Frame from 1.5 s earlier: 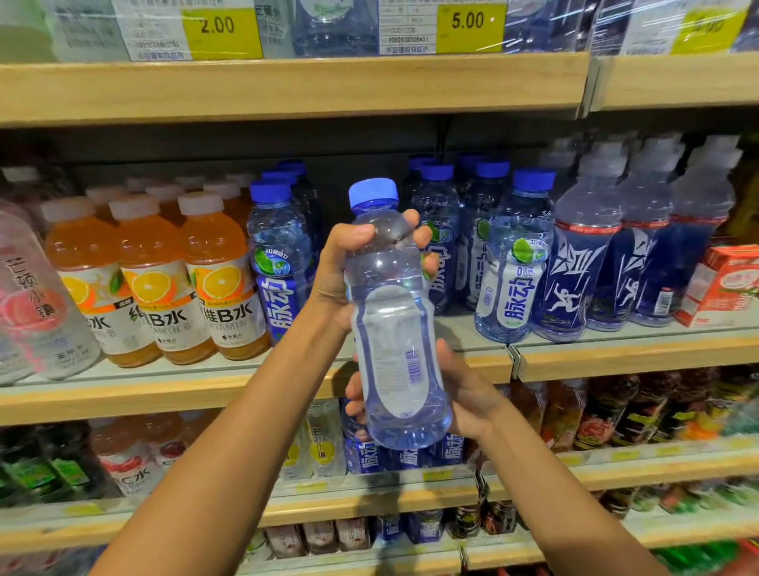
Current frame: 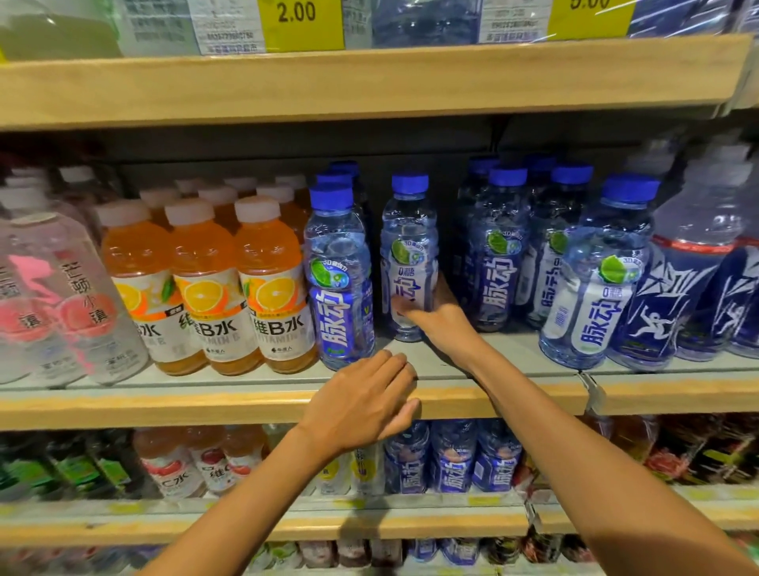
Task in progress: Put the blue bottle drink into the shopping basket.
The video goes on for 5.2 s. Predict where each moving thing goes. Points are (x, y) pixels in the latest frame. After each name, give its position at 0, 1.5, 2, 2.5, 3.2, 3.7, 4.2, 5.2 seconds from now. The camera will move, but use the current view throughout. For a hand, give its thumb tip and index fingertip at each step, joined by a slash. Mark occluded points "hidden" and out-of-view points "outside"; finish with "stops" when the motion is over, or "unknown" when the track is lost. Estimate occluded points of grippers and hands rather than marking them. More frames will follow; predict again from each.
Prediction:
blue drink bottle with white label: (409, 261) (389, 216) stops
blue drink bottle with blue label: (497, 251) (497, 251) (481, 252) (511, 294) (509, 335) (482, 344) (479, 317) (457, 331)
left hand: (418, 393)/(405, 375) (479, 395)/(456, 382) (478, 395)/(457, 380) (443, 263)/(464, 270) (510, 246)/(513, 227) (475, 256)/(489, 259) (499, 239)/(460, 236) (440, 247)/(458, 259)
right hand: (391, 301)/(401, 286) (457, 298)/(509, 279) (446, 297)/(493, 271) (463, 344)/(494, 314) (541, 363)/(450, 357) (466, 408)/(446, 383) (430, 385)/(486, 340) (440, 385)/(429, 356)

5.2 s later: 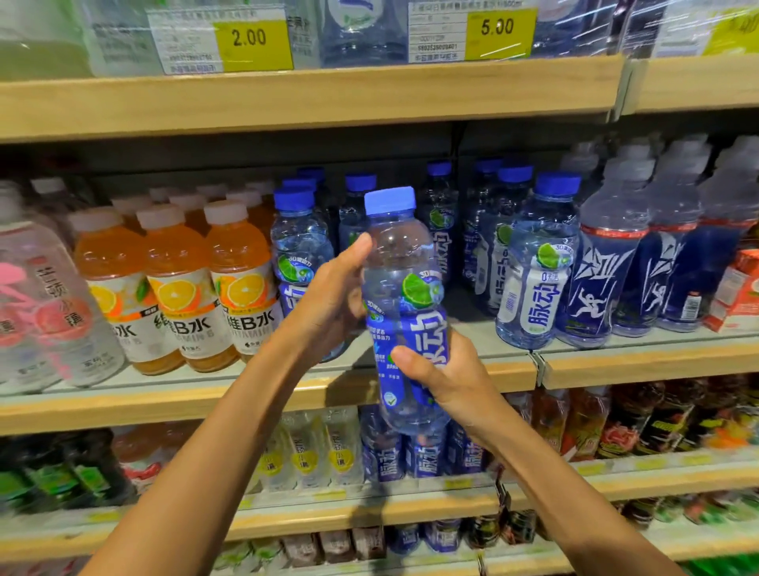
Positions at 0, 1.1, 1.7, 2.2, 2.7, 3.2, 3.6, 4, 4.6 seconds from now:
blue drink bottle with blue label: (406, 311) (342, 263) (359, 244) stops
blue drink bottle with blue label: (440, 223) (440, 223) (440, 223) (440, 223) (427, 227) (430, 236) (452, 272) (425, 320) (434, 322)
left hand: (389, 239)/(410, 250) (350, 398)/(364, 374) (353, 392)/(363, 369) (427, 382)/(413, 361) (429, 382)/(414, 360) (429, 381)/(412, 359) (399, 302)/(399, 305) (448, 254)/(426, 249) (426, 230)/(466, 227)
right hand: (394, 360)/(387, 338) (354, 291)/(379, 278) (392, 291)/(408, 285) (419, 272)/(459, 253) (404, 272)/(441, 251) (404, 280)/(429, 264) (427, 328)/(447, 301) (397, 397)/(419, 346) (423, 367)/(353, 371)

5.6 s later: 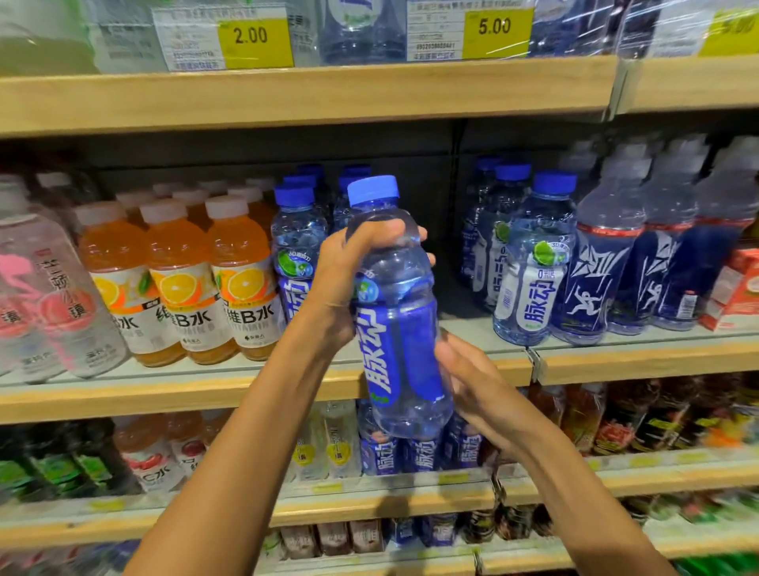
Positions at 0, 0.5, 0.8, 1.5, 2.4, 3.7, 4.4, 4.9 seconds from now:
blue drink bottle with blue label: (397, 311) (391, 338) (396, 306) (365, 272) (368, 261) stops
blue drink bottle with white label: (535, 261) (535, 261) (535, 261) (535, 261) (535, 261) (515, 261) (451, 292) (422, 304)
left hand: (408, 238)/(417, 228) (388, 238)/(430, 241) (355, 251)/(369, 256) (334, 392)/(344, 363) (356, 381)/(362, 360) (456, 372)/(445, 357) (486, 253)/(456, 235) (417, 231)/(455, 226)
right hand: (424, 348)/(395, 334) (381, 389)/(369, 358) (363, 357)/(383, 313) (339, 308)/(377, 286) (375, 302)/(410, 278) (476, 297)/(522, 277) (404, 359)/(450, 306) (452, 329)/(370, 346)

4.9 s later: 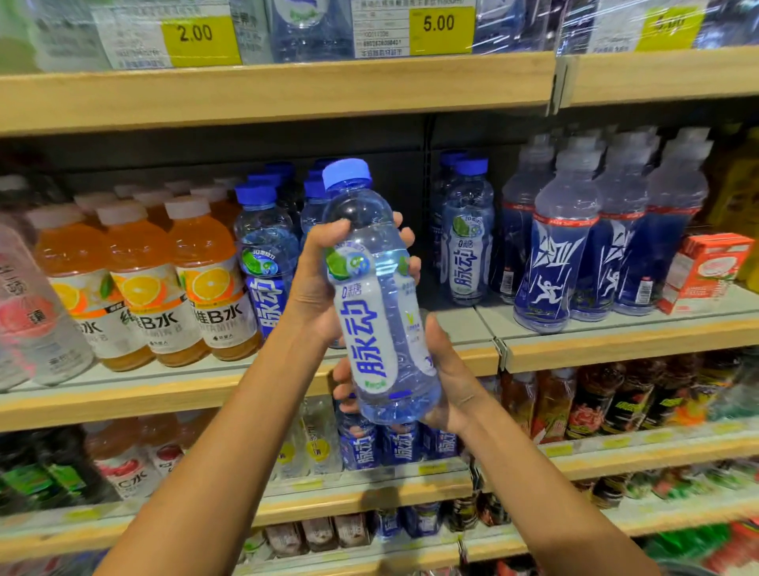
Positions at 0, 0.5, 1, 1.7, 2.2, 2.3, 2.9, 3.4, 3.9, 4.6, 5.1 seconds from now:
blue drink bottle with white label: (377, 297) (380, 293) (378, 292) (385, 300) (411, 255) (412, 253) (382, 229) (380, 194) stops
blue drink bottle with white label: (467, 233) (467, 233) (467, 233) (467, 233) (467, 233) (467, 233) (467, 233) (467, 233) (466, 233) (461, 239) (457, 285)
left hand: (366, 226)/(411, 220) (376, 231)/(370, 230) (395, 233)/(382, 232) (372, 242)/(425, 237) (367, 295)/(372, 292) (380, 326)/(381, 318) (403, 373)/(403, 346) (402, 378)/(403, 348) (438, 364)/(424, 346) (438, 363)/(422, 345) (443, 236)/(446, 247)
right hand: (406, 321)/(336, 341) (367, 350)/(369, 333) (354, 361)/(405, 317) (379, 376)/(333, 361) (398, 303)/(414, 276) (399, 291)/(421, 274) (380, 268)/(397, 253) (388, 268)/(404, 262) (443, 271)/(483, 255) (437, 277)/(469, 261) (427, 341)/(453, 309)

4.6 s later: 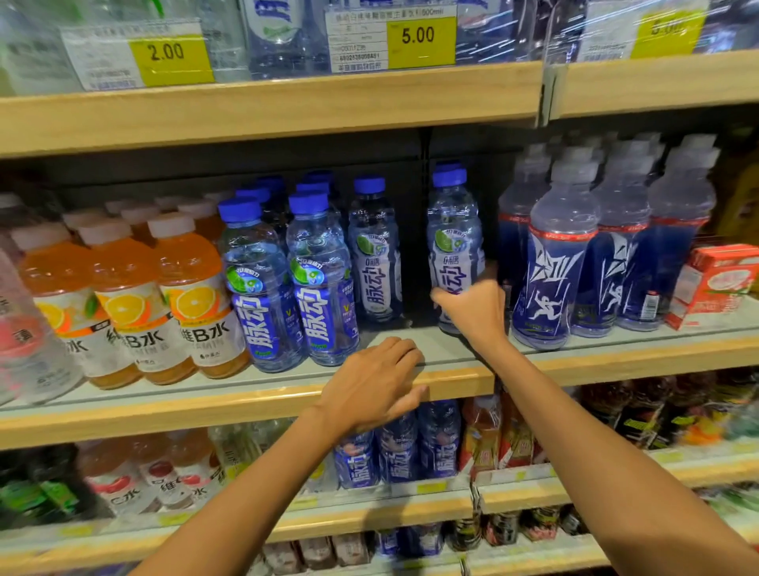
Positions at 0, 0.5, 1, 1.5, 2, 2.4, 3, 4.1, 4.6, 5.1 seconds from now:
blue drink bottle with white label: (455, 252) (447, 306) (397, 319) (331, 335) (343, 317) (328, 329) (282, 375) (368, 280) (357, 258) (371, 244)
left hand: (429, 383)/(415, 362) (429, 253)/(435, 263) (418, 270)/(401, 253) (331, 257)/(397, 238) (366, 246)/(353, 240) (365, 247)/(342, 238) (319, 255)/(385, 227) (372, 386)/(376, 368) (371, 388)/(375, 365) (389, 383)/(387, 370)
right hand: (431, 291)/(465, 274) (414, 361)/(442, 328) (359, 385)/(398, 329) (356, 380)/(308, 372) (335, 365)/(362, 346) (322, 383)/(380, 322) (362, 375)/(310, 367) (374, 313)/(389, 282) (365, 299)/(372, 277) (375, 291)/(394, 267)

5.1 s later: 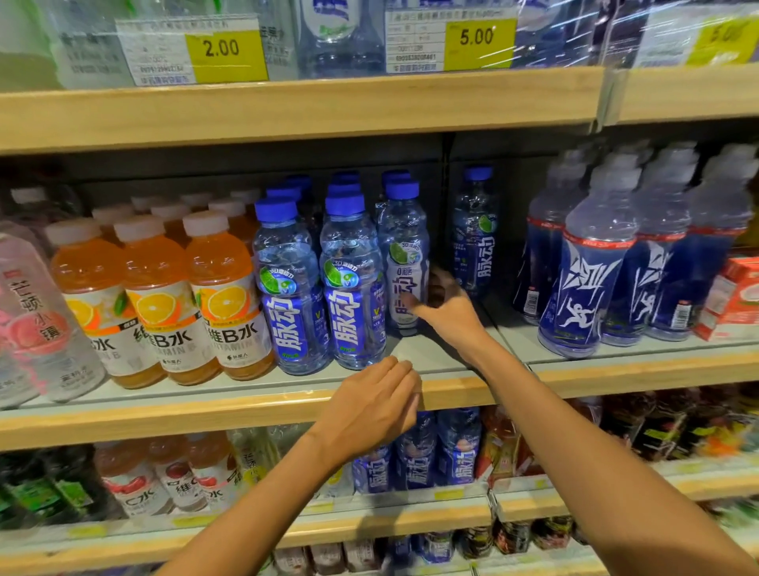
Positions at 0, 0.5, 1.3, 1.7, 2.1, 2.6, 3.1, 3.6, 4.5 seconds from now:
blue drink bottle with blue label: (476, 232) (473, 232) (463, 237) (481, 279) (456, 327) (433, 345) (434, 330) (427, 327) (427, 356)
left hand: (418, 390)/(414, 376) (474, 392)/(457, 369) (474, 392)/(456, 369) (448, 301)/(445, 295) (479, 262)/(459, 253) (425, 249)/(472, 245) (432, 245)/(440, 255) (449, 251)/(420, 247) (422, 257)/(465, 259)
right hand: (401, 296)/(418, 272) (448, 281)/(489, 257) (434, 283)/(469, 261) (450, 334)/(487, 301) (413, 401)/(450, 339) (471, 373)/(359, 402) (434, 406)/(415, 379) (390, 406)/(436, 359) (414, 417)/(396, 368)

